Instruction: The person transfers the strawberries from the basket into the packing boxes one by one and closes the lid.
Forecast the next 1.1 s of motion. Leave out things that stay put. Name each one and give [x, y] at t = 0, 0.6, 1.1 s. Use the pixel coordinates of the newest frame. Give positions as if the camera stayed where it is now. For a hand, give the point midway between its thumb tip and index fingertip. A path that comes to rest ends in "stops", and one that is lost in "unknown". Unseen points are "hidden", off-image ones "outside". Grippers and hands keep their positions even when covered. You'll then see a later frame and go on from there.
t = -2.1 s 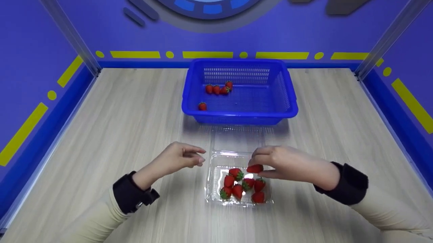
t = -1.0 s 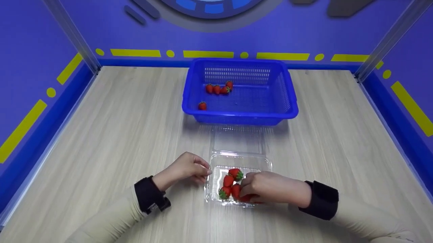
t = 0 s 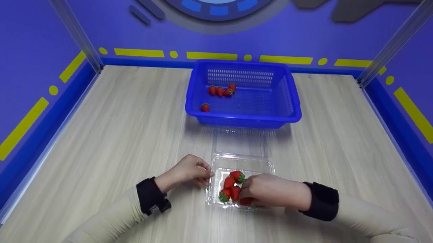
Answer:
left hand: [214, 178] [204, 131] [188, 65]
right hand: [250, 204] [247, 141] [245, 63]

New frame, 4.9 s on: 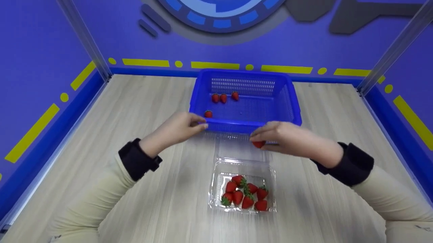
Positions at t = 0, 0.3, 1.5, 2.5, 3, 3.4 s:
red strawberry: [258, 143] [260, 161] [253, 186] [253, 182] stops
left hand: [209, 129] [211, 151] [217, 178] [217, 177] [198, 129] [187, 81]
right hand: [258, 147] [260, 165] [257, 183] [258, 182] [262, 125] [265, 77]

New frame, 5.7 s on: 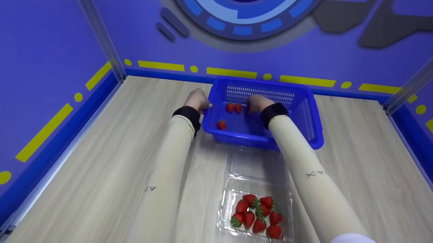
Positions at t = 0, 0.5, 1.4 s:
red strawberry: [248, 107] [248, 107] [267, 79]
left hand: [211, 109] [211, 108] [206, 101]
right hand: [251, 114] [253, 115] [268, 83]

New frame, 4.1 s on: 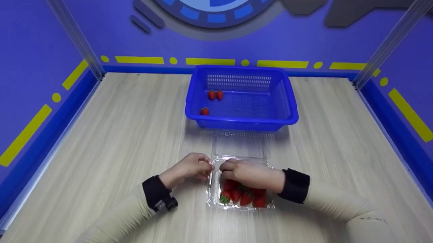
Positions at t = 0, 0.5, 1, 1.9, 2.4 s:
left hand: [216, 171] [214, 171] [214, 171] [200, 115] [192, 90]

